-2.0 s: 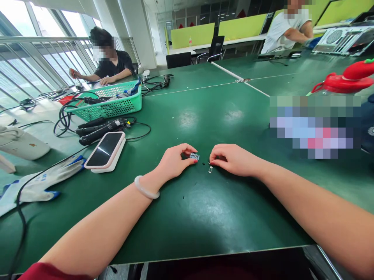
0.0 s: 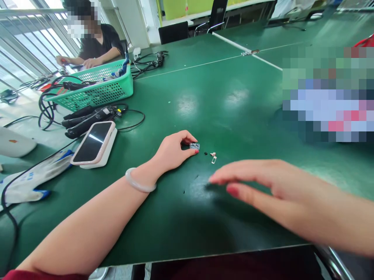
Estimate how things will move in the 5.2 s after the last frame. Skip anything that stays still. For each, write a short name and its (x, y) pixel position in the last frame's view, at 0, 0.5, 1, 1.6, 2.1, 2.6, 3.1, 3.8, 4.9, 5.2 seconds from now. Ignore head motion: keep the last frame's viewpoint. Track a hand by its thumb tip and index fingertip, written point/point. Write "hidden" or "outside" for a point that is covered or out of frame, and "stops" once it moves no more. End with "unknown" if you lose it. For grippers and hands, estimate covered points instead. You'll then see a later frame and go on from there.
tiny copper-colored connector: (213, 154) (212, 153) (208, 152) (204, 150) hidden hidden hidden hidden hidden hidden
left hand: (198, 150)/(196, 144) (197, 150)/(196, 144) (197, 151)/(195, 145) (202, 156)/(195, 147) (206, 161)/(198, 150) (206, 161)/(199, 150) (200, 154)/(192, 146) (205, 155)/(193, 148) (205, 160)/(194, 148) (204, 155)/(193, 145)
right hand: (230, 188)/(212, 185) (215, 153)/(214, 156) (214, 151)/(215, 158) (211, 147)/(208, 153) (204, 152)/(204, 155) (205, 151)/(204, 154) (207, 151)/(205, 154) (208, 146)/(203, 148) (214, 148)/(199, 152) (215, 142)/(200, 142)

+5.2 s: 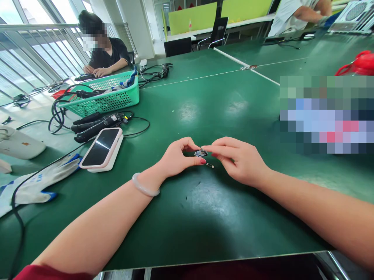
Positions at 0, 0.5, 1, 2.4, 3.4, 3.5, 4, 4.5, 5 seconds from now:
small silver metal bracket: (211, 166) (208, 165) (207, 160) (207, 161) (203, 153) hidden hidden hidden hidden
left hand: (206, 163)/(196, 153) (206, 162)/(194, 154) (205, 161)/(195, 154) (205, 163)/(196, 155) (207, 163)/(197, 154) (206, 161)/(196, 153) (207, 156)/(206, 151) (140, 140)/(144, 135) (141, 141)/(144, 139)
right hand: (217, 151)/(202, 150) (212, 162)/(214, 167) (212, 157)/(211, 162) (214, 157)/(212, 163) (208, 153)/(203, 153) (209, 153)/(203, 148) (202, 158)/(204, 156) (210, 154)/(207, 157) (207, 156)/(207, 159)

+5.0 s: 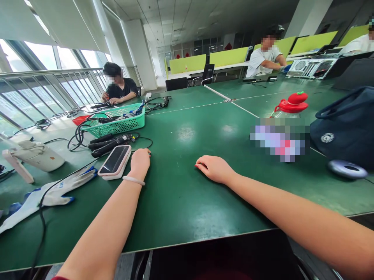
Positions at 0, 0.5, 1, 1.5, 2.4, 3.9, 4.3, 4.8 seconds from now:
small blue circuit board: hidden hidden hidden hidden (185, 156) (189, 158) (191, 161) (193, 163)
left hand: (147, 156)/(150, 154) (148, 155)/(148, 153) (151, 152)/(150, 151) (184, 155)/(184, 154) (189, 154)/(189, 153) (190, 163)/(192, 155) (190, 165)/(194, 158) (194, 166)/(197, 159)
right hand: (197, 165)/(198, 169) (199, 166)/(199, 169) (199, 169)/(198, 169) (196, 173)/(196, 168) (190, 177)/(192, 172) (199, 163)/(197, 162) (198, 164)/(198, 160) (197, 163)/(198, 157)

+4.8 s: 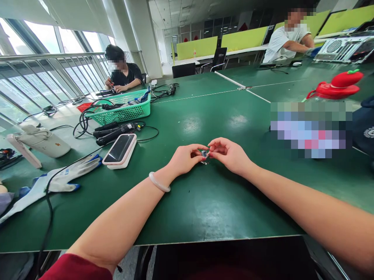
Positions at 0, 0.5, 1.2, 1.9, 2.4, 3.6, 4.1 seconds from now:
small blue circuit board: (204, 154) (205, 153) (204, 154) (197, 150) (199, 152) (202, 158) (197, 155)
left hand: (204, 158)/(208, 150) (206, 158)/(208, 149) (207, 159)/(211, 146) (199, 154)/(204, 151) (203, 155)/(204, 151) (208, 165)/(202, 158) (201, 161)/(197, 154)
right hand: (208, 155)/(209, 147) (208, 155)/(207, 147) (210, 153)/(205, 144) (210, 159)/(204, 147) (209, 160)/(207, 162) (209, 155)/(204, 157) (206, 161)/(205, 164)

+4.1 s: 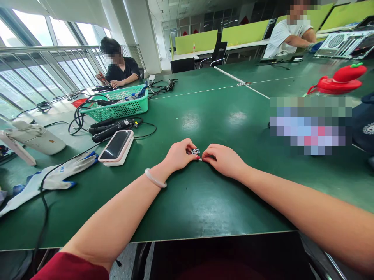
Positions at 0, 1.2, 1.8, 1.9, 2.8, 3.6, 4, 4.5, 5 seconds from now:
left hand: (198, 158)/(195, 151) (200, 158)/(196, 152) (200, 159)/(196, 153) (200, 159)/(196, 153) (206, 165)/(200, 157) (204, 160)/(199, 152) (198, 154)/(194, 147) (199, 155)/(195, 149) (205, 161)/(199, 154)
right hand: (204, 158)/(203, 161) (206, 157)/(206, 162) (208, 158)/(208, 162) (209, 156)/(207, 161) (206, 155)/(205, 159) (206, 151)/(209, 151) (203, 158)/(199, 156) (205, 151)/(204, 156) (204, 152)/(203, 155)

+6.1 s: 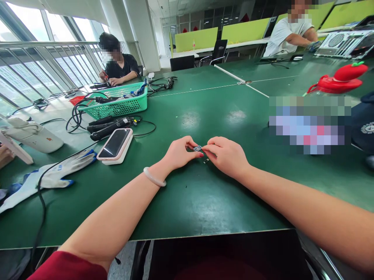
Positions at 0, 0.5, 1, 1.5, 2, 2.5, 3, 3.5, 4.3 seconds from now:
small silver metal bracket: (206, 161) (206, 161) (204, 161) (206, 157) (207, 155) (202, 153) hidden hidden hidden
left hand: (204, 156)/(195, 150) (201, 150)/(194, 146) (202, 154)/(195, 149) (202, 158)/(195, 151) (202, 160)/(196, 152) (204, 163)/(197, 155) (204, 155)/(204, 149) (150, 138)/(155, 135) (158, 137)/(161, 135)
right hand: (205, 150)/(203, 151) (205, 156)/(203, 152) (206, 157)/(203, 162) (209, 157)/(208, 159) (212, 152)/(211, 156) (205, 152)/(203, 155) (201, 155)/(204, 154) (210, 147)/(209, 149) (206, 153)/(205, 154)

